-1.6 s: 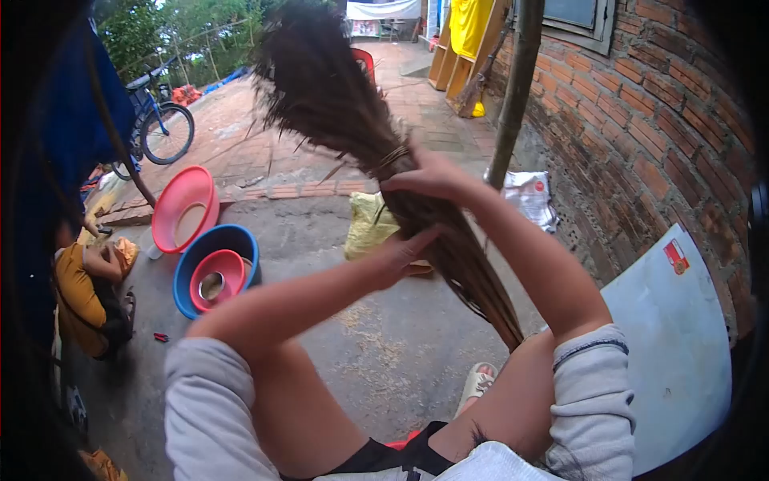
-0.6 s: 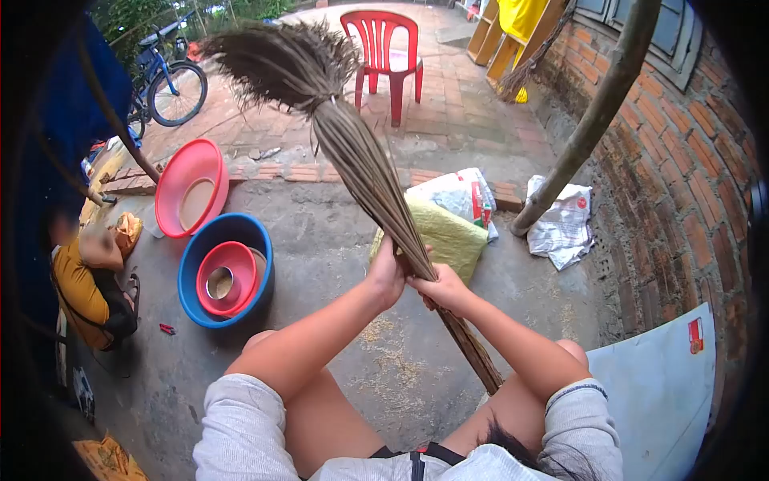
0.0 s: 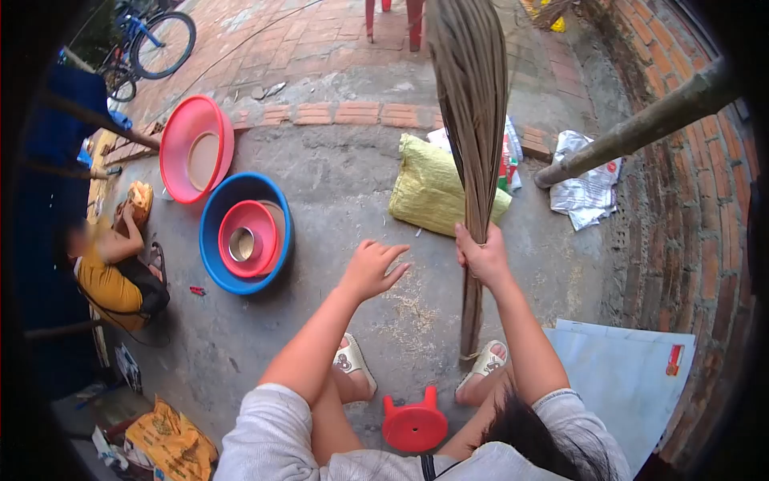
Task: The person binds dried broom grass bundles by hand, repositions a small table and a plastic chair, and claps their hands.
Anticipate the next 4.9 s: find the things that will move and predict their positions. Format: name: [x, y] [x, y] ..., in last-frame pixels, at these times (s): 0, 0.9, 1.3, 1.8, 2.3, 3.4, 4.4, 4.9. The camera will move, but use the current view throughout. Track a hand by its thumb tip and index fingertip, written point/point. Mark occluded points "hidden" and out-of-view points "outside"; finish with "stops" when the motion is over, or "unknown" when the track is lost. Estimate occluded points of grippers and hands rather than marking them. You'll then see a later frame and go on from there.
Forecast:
dried grass broom: [473, 126] [146, 469] [244, 452] outside outside outside outside outside
right hand: [457, 226]/[463, 237] [198, 181]/[174, 242] [263, 422]/[237, 431] outside [277, 480]/outside outside outside outside

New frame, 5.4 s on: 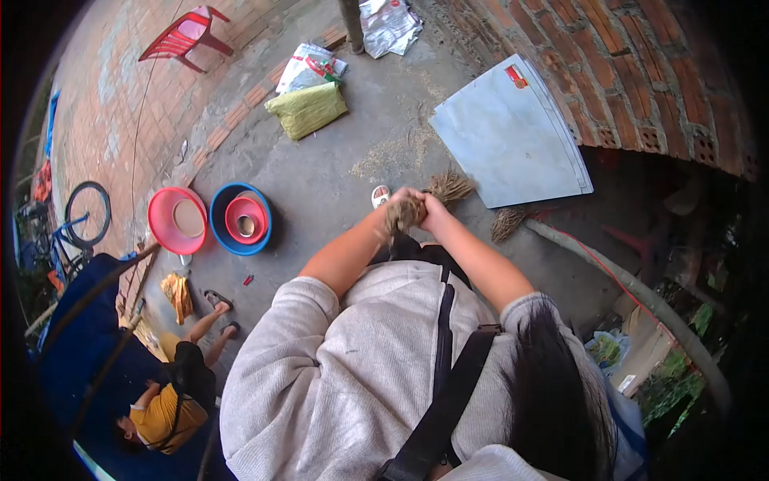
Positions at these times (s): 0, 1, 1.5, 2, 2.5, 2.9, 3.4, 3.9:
dried grass broom: [423, 202] [395, 227] [452, 181] [391, 234] [413, 210] [369, 219] [388, 154] [430, 81]
left hand: [421, 200]/[424, 205] [406, 233]/[410, 231] [465, 181]/[468, 180] [392, 237]/[399, 235] [420, 200]/[434, 199] [361, 226]/[369, 226] [394, 139]/[403, 136] [433, 80]/[441, 83]
right hand: [415, 193]/[403, 195] [397, 228]/[394, 235] [454, 174]/[445, 175] [393, 230]/[391, 237] [412, 190]/[410, 196] [366, 215]/[368, 208] [388, 143]/[384, 148] [430, 83]/[426, 85]

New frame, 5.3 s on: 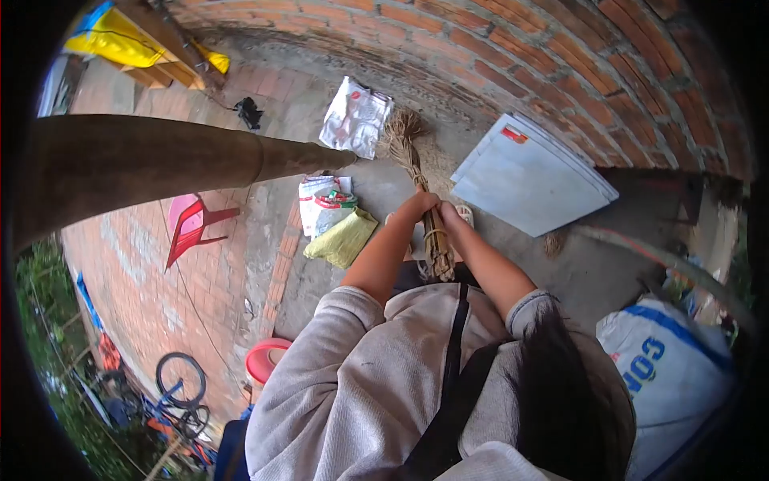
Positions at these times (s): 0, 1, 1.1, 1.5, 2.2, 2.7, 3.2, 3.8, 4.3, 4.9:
dried grass broom: [423, 192] [431, 223] [427, 232] [421, 274] [507, 318] [425, 280] [413, 284] [390, 284] [463, 246] [454, 254]
left hand: [438, 204]/[425, 188] [447, 244]/[435, 235] [434, 245]/[422, 252] [428, 276]/[427, 281] [493, 317]/[508, 322] [427, 282]/[432, 285] [413, 277]/[417, 283] [388, 296]/[396, 296] [484, 248]/[488, 241] [454, 261]/[465, 265]
right hand: [429, 200]/[418, 204] [444, 232]/[426, 230] [434, 238]/[420, 235] [428, 261]/[416, 265] [493, 308]/[487, 313] [423, 277]/[415, 280] [404, 275]/[392, 280] [386, 279]/[384, 290] [460, 242]/[457, 247] [449, 252]/[447, 254]

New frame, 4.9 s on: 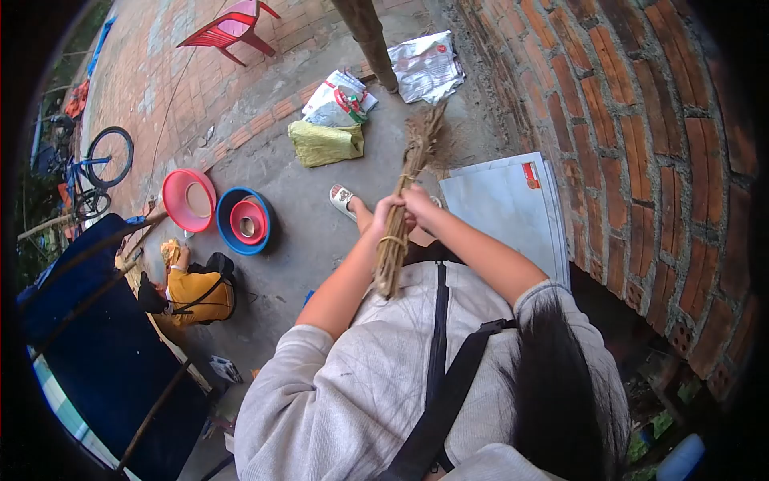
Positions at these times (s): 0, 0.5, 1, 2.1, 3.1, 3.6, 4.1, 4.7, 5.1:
dried grass broom: [405, 195] [436, 193] [383, 199] [393, 208] [395, 193] [246, 183] [127, 230] [169, 208] [230, 172]
left hand: [400, 198]/[405, 211] [444, 197]/[453, 202] [381, 201]/[388, 209] [397, 211]/[405, 220] [394, 182]/[406, 198] [259, 216]/[229, 178] [142, 237]/[135, 226] [177, 227]/[157, 208] [231, 189]/[208, 171]
right hand: [402, 192]/[399, 192] [441, 191]/[433, 194] [387, 190]/[382, 197] [395, 205]/[391, 212] [389, 161]/[382, 173] [237, 150]/[225, 163] [269, 142]/[262, 161] [221, 265]/[197, 218] [234, 186]/[230, 157]

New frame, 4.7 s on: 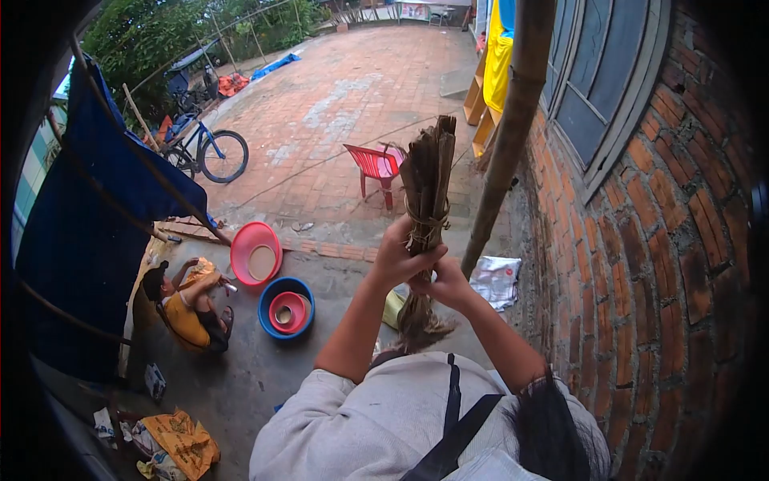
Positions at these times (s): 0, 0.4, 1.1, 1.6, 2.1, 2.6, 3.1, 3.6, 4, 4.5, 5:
dried grass broom: [424, 240] [445, 253] [437, 314] [376, 446] outside outside hidden hidden hidden hidden outside
left hand: [440, 248]/[433, 235] [462, 256]/[458, 243] [425, 330]/[450, 317] [348, 463]/[373, 467] outside unknown
right hand: [410, 284]/[410, 257] [426, 262]/[431, 249] [420, 308]/[441, 306] [379, 432]/[395, 436] outside outside unknown

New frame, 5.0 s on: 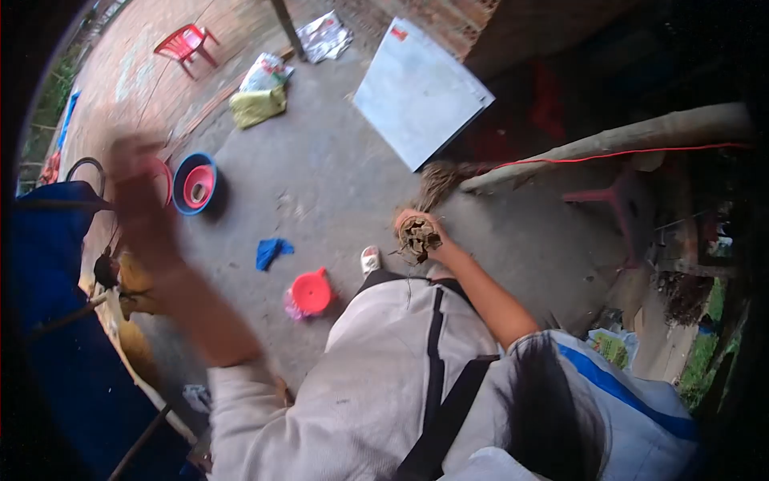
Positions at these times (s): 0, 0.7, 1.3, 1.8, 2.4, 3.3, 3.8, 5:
dried grass broom: [421, 228] [362, 220] [422, 229] [369, 195] [400, 241] [356, 203] [351, 197] [322, 96]
left hand: [153, 175]/[222, 132] [338, 195]/[365, 226] [414, 201]/[426, 208] [378, 198]/[372, 187] [386, 221]/[390, 219] [350, 209]/[351, 186] [338, 187]/[348, 174] [345, 75]/[349, 77]
right hand: [402, 237]/[400, 229] [362, 233]/[358, 223] [410, 228]/[420, 224] [370, 200]/[367, 196] [390, 246]/[397, 236] [359, 222]/[363, 196] [347, 182]/[344, 189] [340, 99]/[335, 104]

